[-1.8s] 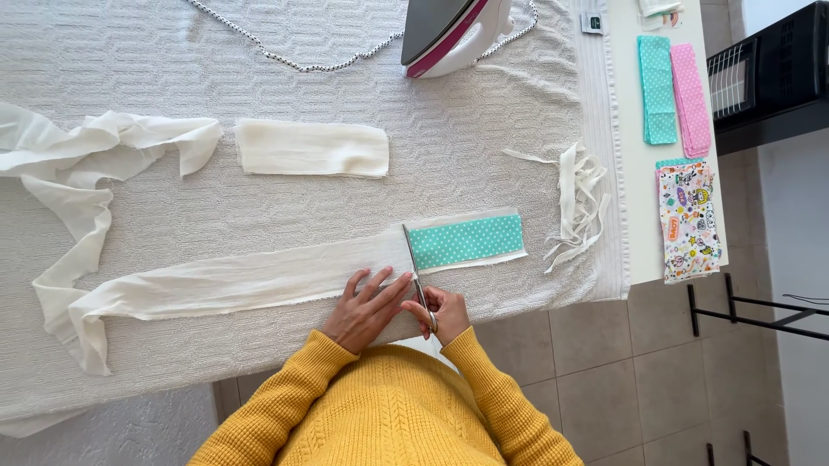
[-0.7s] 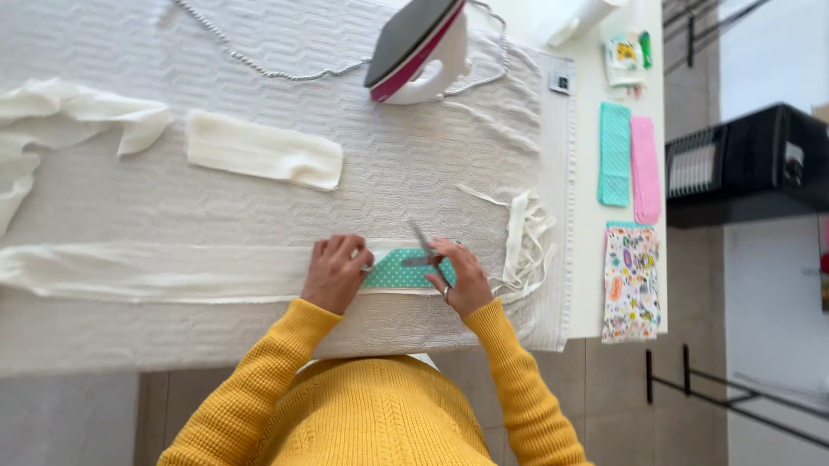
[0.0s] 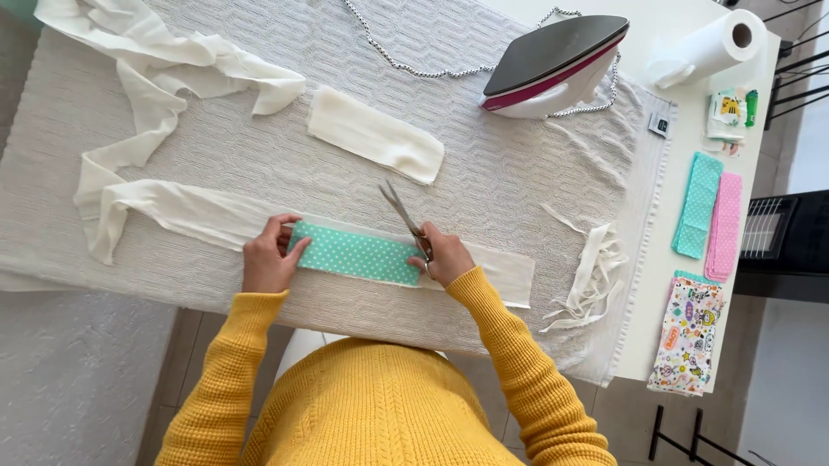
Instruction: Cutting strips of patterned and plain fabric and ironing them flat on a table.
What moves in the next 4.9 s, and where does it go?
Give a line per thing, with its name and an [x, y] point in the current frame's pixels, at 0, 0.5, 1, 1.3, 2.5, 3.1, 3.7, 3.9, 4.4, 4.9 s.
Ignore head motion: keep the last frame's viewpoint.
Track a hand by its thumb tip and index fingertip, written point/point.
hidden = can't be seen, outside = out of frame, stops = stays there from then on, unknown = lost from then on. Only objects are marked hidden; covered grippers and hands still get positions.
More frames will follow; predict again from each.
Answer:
metal scissors: [409, 224] [418, 223] [445, 259] [374, 307] [283, 329] [289, 299] [284, 299] [285, 287] [289, 270] [291, 269]
teal polka-dot fabric strip: [355, 255] [359, 254] [372, 262] stops
long white fabric strip: [104, 162] [104, 162] [104, 162] [104, 162] [126, 169] stops
left hand: [308, 239]/[297, 219] [305, 236]/[291, 213] [217, 262]/[214, 261] [215, 242]/[216, 240] [271, 258]/[273, 273] [279, 268]/[285, 274] [277, 267]/[280, 274] [276, 267]/[271, 279] stops
right hand: [406, 264]/[421, 241] [407, 260]/[428, 242] [415, 283]/[438, 279] [359, 339]/[368, 341] [260, 355]/[271, 358] [263, 321]/[271, 329] [255, 321]/[270, 333] [262, 306]/[270, 320] [267, 289]/[271, 300] [269, 288]/[273, 300]

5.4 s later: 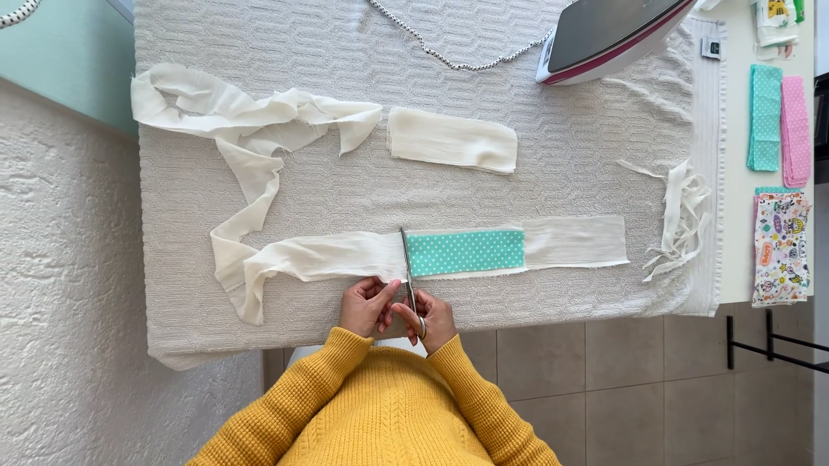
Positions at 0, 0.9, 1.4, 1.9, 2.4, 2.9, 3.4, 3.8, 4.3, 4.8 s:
metal scissors: [409, 282] [647, 224] [668, 186] [595, 155] [544, 203] [544, 210] [549, 208] [558, 214] [591, 280] [586, 283]
teal polka-dot fabric strip: [465, 252] [473, 256] [473, 249] [473, 249] [476, 252] [481, 249] [480, 232] [489, 239] stops
sheer white fabric rectangle: [575, 242] [577, 247] [623, 224] [609, 214] [599, 204] stops
white fabric backing piece: hidden [499, 275] [494, 271] [494, 271] [494, 272] [490, 255] [486, 240] [495, 248] stops
left hand: [396, 284]/[392, 294] [494, 252]/[490, 217] [571, 237]/[565, 229] [567, 260]/[562, 248] [428, 253]/[403, 230] [444, 243]/[430, 238] [526, 260]/[517, 258] [536, 270]/[551, 257] stops
right hand: [394, 306]/[406, 314] [624, 243]/[653, 237] [661, 204]/[678, 194] [609, 158]/[612, 152] [526, 237]/[546, 226] [530, 246]/[543, 234] [538, 241]/[551, 233] [551, 247]/[560, 238] [598, 307]/[600, 304] [592, 308]/[592, 307]

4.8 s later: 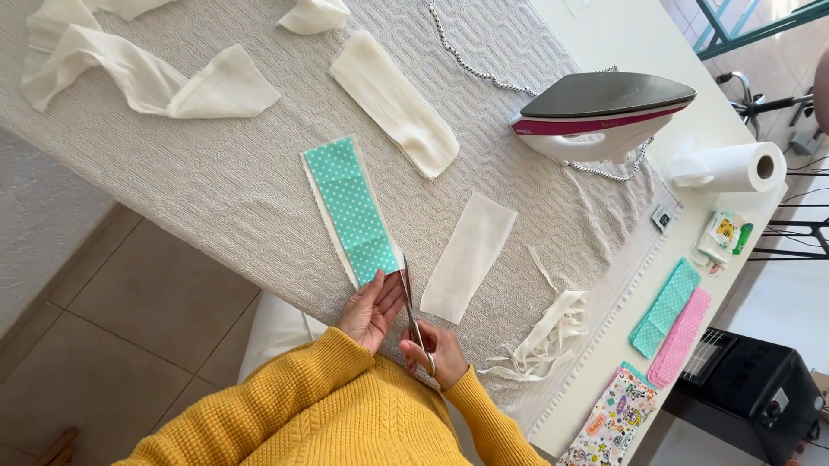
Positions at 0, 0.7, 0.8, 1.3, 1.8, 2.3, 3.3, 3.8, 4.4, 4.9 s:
metal scissors: [413, 317] [409, 292] [409, 292] [409, 284] [457, 297] [511, 359] [417, 242] [397, 194] [380, 128] [375, 122]
teal polka-dot fabric strip: [351, 211] [349, 207] [349, 207] [350, 208] [352, 206] [352, 206] [350, 217] [346, 196] stops
white fabric backing piece: [346, 214] [344, 210] [343, 209] [345, 210] [346, 209] [346, 209] [344, 220] [339, 198] stops
left hand: [379, 273]/[392, 270] [377, 271]/[393, 273] [376, 271]/[392, 274] [378, 272]/[396, 273] [420, 313]/[430, 311] [482, 286]/[484, 285] [338, 168]/[332, 150] [333, 212]/[329, 177] [335, 219]/[326, 171] [333, 218]/[317, 164]
right hand: [400, 343]/[404, 347] [394, 321]/[411, 328] [395, 321]/[412, 329] [395, 316]/[408, 321] [430, 327]/[443, 330] [478, 375]/[478, 377] [394, 262]/[406, 259] [373, 218]/[390, 217] [355, 159]/[374, 159] [352, 156]/[371, 154]

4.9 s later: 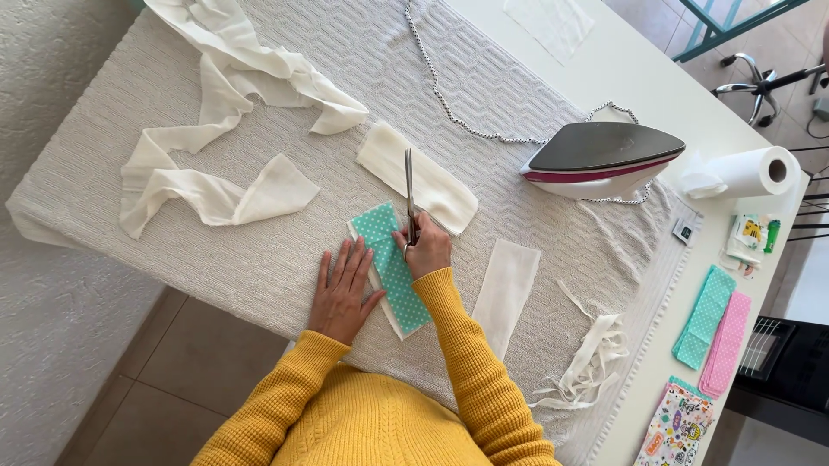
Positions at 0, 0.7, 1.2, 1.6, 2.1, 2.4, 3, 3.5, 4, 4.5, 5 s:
metal scissors: [411, 202] [449, 299] [424, 350] [433, 396] [418, 379] [414, 372] [410, 355] [408, 355] [400, 335] [398, 335] [393, 324]
thin white fabric trimming: hidden hidden hidden hidden hidden hidden hidden [391, 331] [389, 328] [382, 325] [380, 316]
left hand: [386, 293]/[368, 249] [376, 236]/[363, 198] [376, 320]/[369, 309] [399, 341]/[395, 346] [396, 343]/[398, 347] [396, 345]/[399, 348] [396, 347]/[399, 348] [381, 310]/[380, 311] [378, 308]/[381, 309] [377, 299]/[378, 305] [370, 289]/[372, 292]
right hand: [394, 234]/[411, 230] [429, 324]/[448, 318] [416, 378]/[431, 374] [435, 435]/[446, 432] [410, 410]/[420, 409] [407, 407]/[419, 408] [404, 386]/[416, 390] [400, 389]/[414, 391] [395, 365]/[403, 369] [389, 368]/[405, 370] [385, 350]/[396, 353]

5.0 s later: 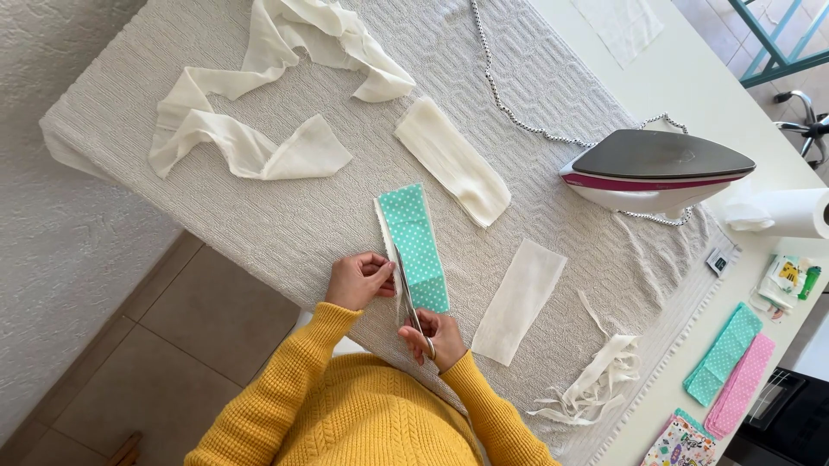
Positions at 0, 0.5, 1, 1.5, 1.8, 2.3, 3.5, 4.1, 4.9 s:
metal scissors: [411, 306] [411, 303] [408, 287] [408, 285] [407, 275] [407, 267] [639, 408] [477, 235] [475, 158]
teal polka-dot fabric strip: [414, 250] [414, 250] [414, 250] [414, 250] [414, 250] [414, 250] [415, 249] [405, 259] [414, 147]
white fabric backing piece: [409, 252] [410, 251] [410, 248] [411, 250] [413, 246] [414, 239] [419, 254] [406, 263] [405, 157]
thin white fabric trimming: [398, 295] [398, 293] [396, 282] [397, 276] [399, 275] [399, 267] hidden hidden hidden
left hand: [392, 267]/[393, 270] [393, 257]/[393, 259] [390, 247]/[391, 253] [386, 234]/[389, 237] [385, 234]/[388, 238] [387, 231]/[390, 234] [416, 207]/[406, 166] [401, 212]/[401, 191] [397, 108]/[397, 83]
right hand: [400, 330]/[408, 335] [396, 330]/[412, 337] [394, 311]/[406, 316] [394, 318]/[411, 324] [395, 303]/[405, 307] [393, 294]/[407, 297] [600, 413]/[612, 417] [441, 258]/[469, 240] [445, 186]/[471, 178]

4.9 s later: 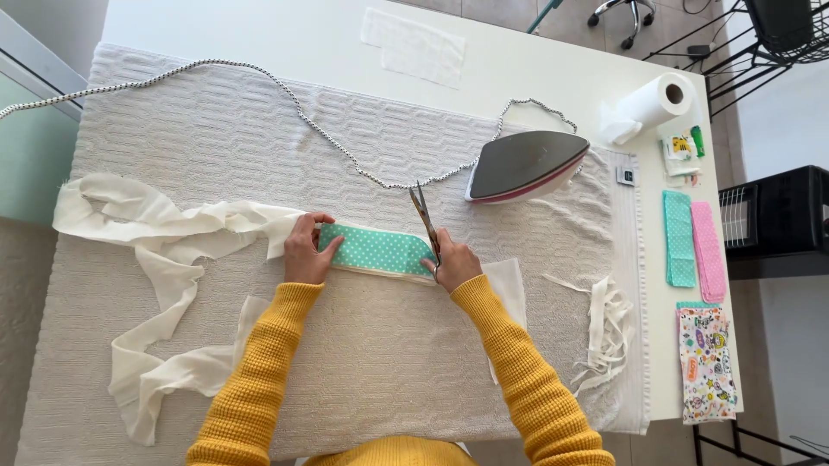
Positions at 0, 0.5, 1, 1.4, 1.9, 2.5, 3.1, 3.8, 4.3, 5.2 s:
metal scissors: [429, 227] [434, 230] [455, 254] [514, 412] [672, 453] [672, 371] [501, 339] [489, 402] [565, 391] [540, 414]
teal polka-dot fabric strip: [376, 250] [380, 253] [389, 257] [468, 331] [589, 423] [609, 392] [552, 322] stops
sheer white fabric rectangle: [508, 300] [508, 300] [508, 300] [508, 300] [526, 320] [519, 375] [468, 374] [447, 347] [452, 354] [441, 344]
white fabric backing piece: [376, 268] [380, 269] [407, 257] stops
left hand: [344, 238]/[331, 222] [341, 239]/[340, 221] [340, 248]/[331, 241] [485, 403]/[502, 391] [533, 282]/[524, 254] [504, 354]/[479, 319] [455, 371]/[459, 357] [397, 351]/[402, 352] [499, 427]/[494, 396] [489, 398]/[488, 395]
right hand: [421, 263]/[436, 244] [426, 265]/[439, 246] [443, 284]/[463, 266] [479, 396]/[506, 391] [615, 449]/[647, 453] [640, 387]/[658, 387] [493, 368]/[492, 335] [497, 396]/[505, 392] [572, 424]/[571, 407] [562, 441]/[563, 436]

